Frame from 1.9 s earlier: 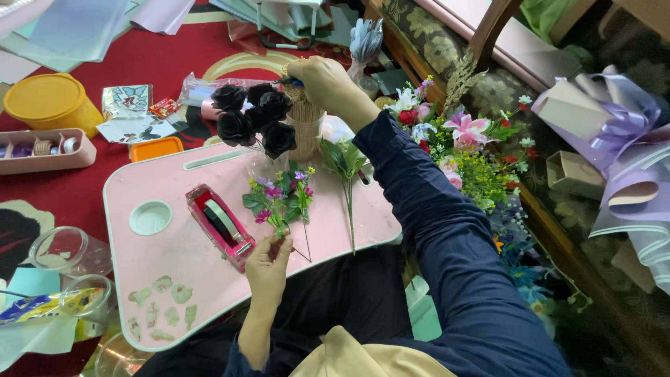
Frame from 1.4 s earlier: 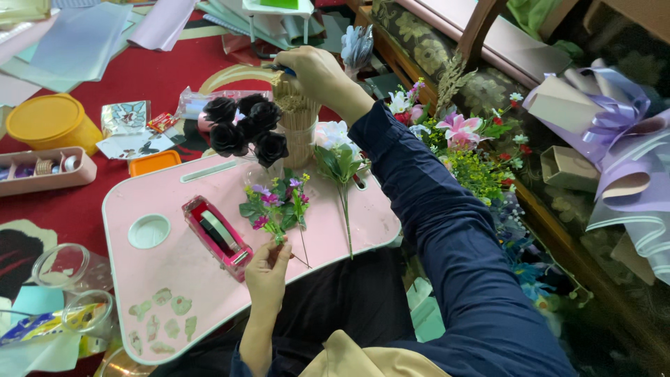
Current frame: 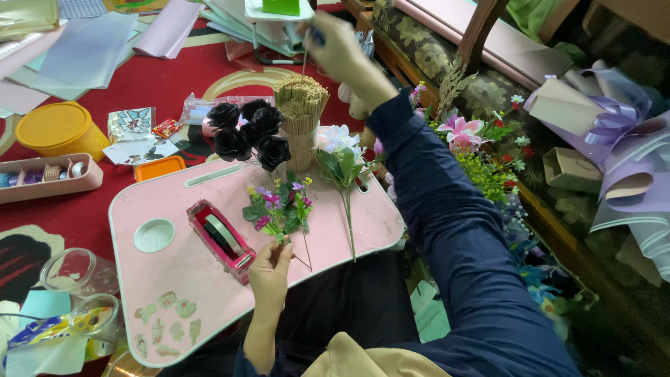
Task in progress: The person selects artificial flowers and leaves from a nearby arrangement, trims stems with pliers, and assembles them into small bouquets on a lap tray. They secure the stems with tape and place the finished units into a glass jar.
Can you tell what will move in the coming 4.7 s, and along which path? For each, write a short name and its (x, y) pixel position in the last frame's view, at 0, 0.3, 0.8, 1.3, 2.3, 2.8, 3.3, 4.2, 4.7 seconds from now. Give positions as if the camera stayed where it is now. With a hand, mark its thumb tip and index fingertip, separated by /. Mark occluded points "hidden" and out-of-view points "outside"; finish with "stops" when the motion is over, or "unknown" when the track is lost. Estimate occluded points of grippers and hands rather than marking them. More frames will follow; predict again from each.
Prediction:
purple and magenta flower sprig: (273, 222) (240, 201) (274, 202) (313, 203) (306, 209) stops
blue-handled pliers: (314, 35) (322, 66) (355, 194) (420, 181) (371, 249) (358, 252) stops
wooden skewer: (305, 63) (310, 112) (321, 219) (352, 229) (306, 237) (309, 241) (313, 247) (313, 249) (316, 256)
left hand: (289, 247)/(287, 240) (268, 228)/(271, 230) (292, 233)/(290, 226) (326, 225)/(323, 218) (308, 242)/(301, 238) (313, 244)/(306, 238) (316, 252)/(305, 242) (318, 256)/(309, 243) (316, 262)/(307, 228)

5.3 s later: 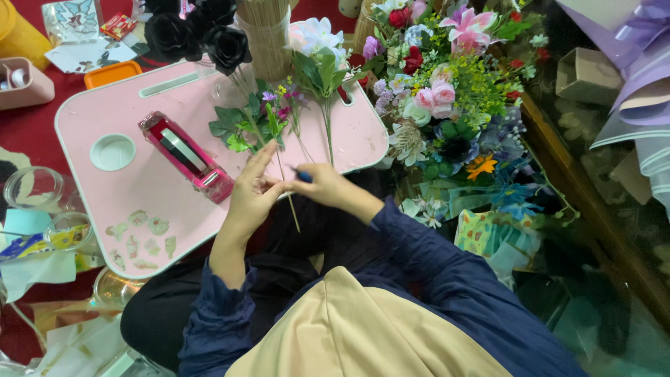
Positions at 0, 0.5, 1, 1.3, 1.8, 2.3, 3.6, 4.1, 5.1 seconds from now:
purple and magenta flower sprig: (274, 123) (274, 123) (274, 123) (273, 122) (308, 72) (258, 101) (173, 169) (145, 169) (125, 214)
blue-handled pliers: (301, 175) (343, 125) (356, 133) stops
wooden skewer: (290, 202) (309, 184) (303, 206) (290, 198) (297, 177) (304, 154) (251, 163) (237, 168) (213, 216)
short wooden skewer piece: (254, 128) hidden hidden hidden hidden hidden hidden hidden (293, 150)
left hand: (287, 184)/(275, 143) (305, 167)/(300, 129) (300, 189)/(298, 156) (278, 181)/(270, 154) (294, 136)/(294, 115) (298, 134)/(292, 122) (243, 158)/(236, 156) (214, 161)/(207, 156) (193, 205)/(190, 208)
right hand: (288, 181)/(296, 176) (330, 123)/(345, 117) (326, 127)/(317, 119) (304, 154)/(310, 149) (327, 125)/(326, 128) (305, 143)/(301, 141) (267, 168)/(262, 161) (242, 174)/(241, 170) (227, 168)/(229, 162)

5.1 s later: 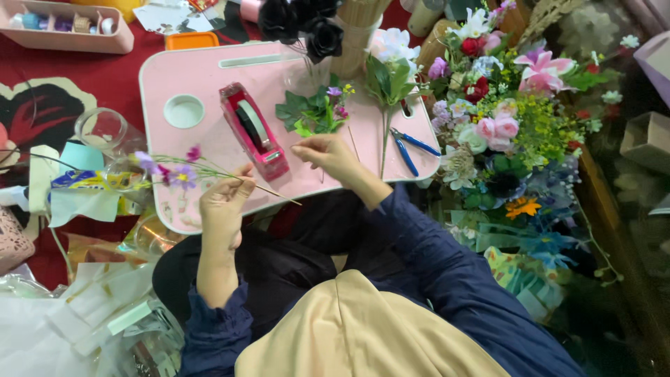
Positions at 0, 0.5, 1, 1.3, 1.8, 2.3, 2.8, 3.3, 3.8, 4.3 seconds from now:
purple and magenta flower sprig: (197, 171) (227, 161) (236, 164) (234, 164) (230, 163) (233, 158) (232, 154) (221, 155) (239, 150) (291, 135)
wooden skewer: (270, 192) (276, 186) (279, 183) (278, 181) (280, 185) (282, 188) (282, 188) (272, 194) (297, 198) (310, 216)
left hand: (256, 178)/(252, 179) (271, 168)/(268, 166) (272, 172)/(270, 173) (272, 173)/(269, 173) (271, 169)/(269, 172) (271, 172)/(270, 175) (272, 173)/(268, 175) (261, 173)/(259, 175) (288, 174)/(286, 169) (312, 189)/(259, 129)
right hand: (293, 151)/(294, 146) (257, 140)/(265, 145) (262, 142)/(270, 146) (271, 158)/(279, 162) (277, 160)/(282, 161) (279, 161)/(286, 162) (280, 162)/(285, 161) (285, 161)/(287, 156) (292, 181)/(308, 107) (307, 188)/(322, 110)

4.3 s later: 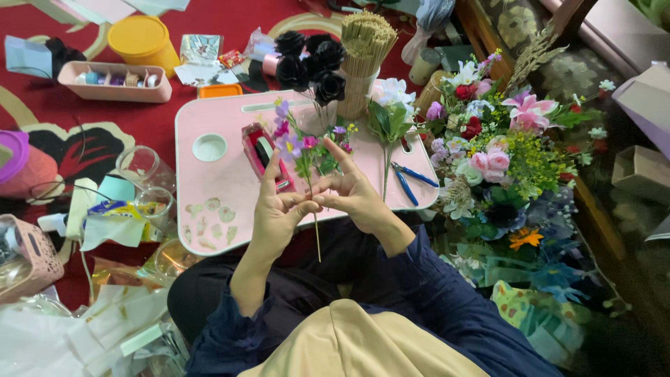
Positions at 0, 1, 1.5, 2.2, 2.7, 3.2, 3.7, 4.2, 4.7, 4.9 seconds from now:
purple and magenta flower sprig: (301, 159) (311, 156) (296, 154) (294, 133) (294, 137) (291, 138) (295, 147) (314, 148) (325, 159) (326, 160)
wooden skewer: (316, 228) (317, 215) (303, 211) (301, 205) (302, 206) (300, 205) (300, 205) (307, 215) (311, 222) (309, 221)
left hand: (319, 205)/(276, 154) (321, 204)/(320, 194) (309, 198)/(307, 192) (304, 188)/(304, 180) (305, 188)/(305, 181) (304, 188)/(303, 180) (305, 192)/(305, 182) (314, 203)/(316, 196) (321, 213)/(323, 206) (321, 212)/(322, 204)
right hand: (314, 204)/(328, 139) (314, 192)/(340, 128) (328, 176)/(335, 134) (313, 174)/(313, 169) (308, 174)/(307, 172) (308, 177)/(311, 173) (305, 178)/(309, 172) (309, 191)/(309, 182) (318, 199)/(312, 202) (317, 202)/(319, 199)

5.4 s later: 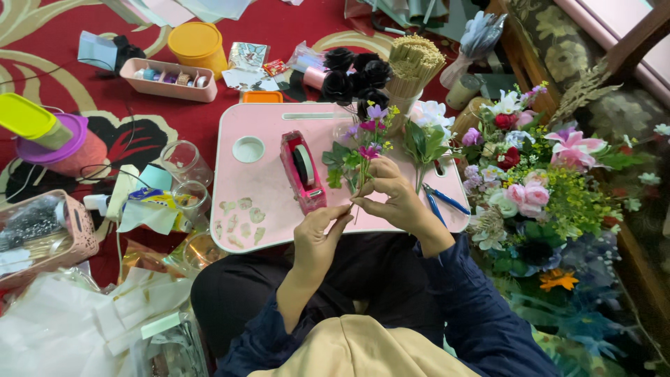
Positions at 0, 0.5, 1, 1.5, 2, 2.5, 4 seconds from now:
purple and magenta flower sprig: (366, 157) (370, 164) (383, 167) (383, 169) (375, 151) (374, 147) (344, 146)
right hand: (354, 201)/(361, 198) (352, 205)/(358, 202) (358, 211)/(362, 204) (353, 202)/(359, 198) (352, 188)/(358, 183) (347, 189)/(352, 184) (350, 186)/(354, 188)

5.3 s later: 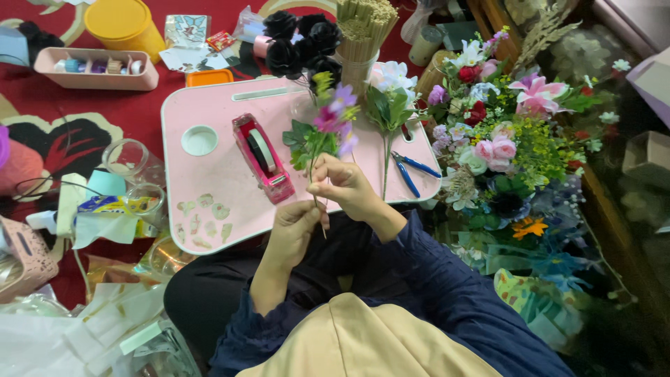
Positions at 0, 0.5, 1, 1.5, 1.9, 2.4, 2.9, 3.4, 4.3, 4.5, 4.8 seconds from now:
purple and magenta flower sprig: (320, 138) (306, 158) (284, 147) (318, 146) (313, 133) (316, 139) (280, 149) (295, 148) (246, 192) (240, 211) (232, 226)
wooden skewer: (319, 215) (315, 207) (322, 217) (324, 231) (313, 207) (304, 202) (315, 222) (309, 216) (300, 208) (297, 213) (291, 221)
left hand: (319, 211)/(324, 207) (321, 203)/(320, 199) (322, 212)/(324, 206) (327, 224)/(327, 219) (315, 203)/(316, 200) (312, 198)/(314, 197) (314, 214)/(319, 209) (311, 208)/(317, 204) (298, 204)/(297, 206) (299, 210)/(296, 211) (293, 218)/(291, 215)
right hand: (307, 189)/(312, 189) (309, 182)/(318, 185) (311, 187)/(317, 191) (308, 197)/(320, 205) (305, 184)/(309, 185) (301, 186)/(304, 185) (303, 186)/(304, 195) (305, 195)/(304, 184) (299, 214)/(303, 210) (295, 221)/(299, 216) (288, 228)/(292, 222)

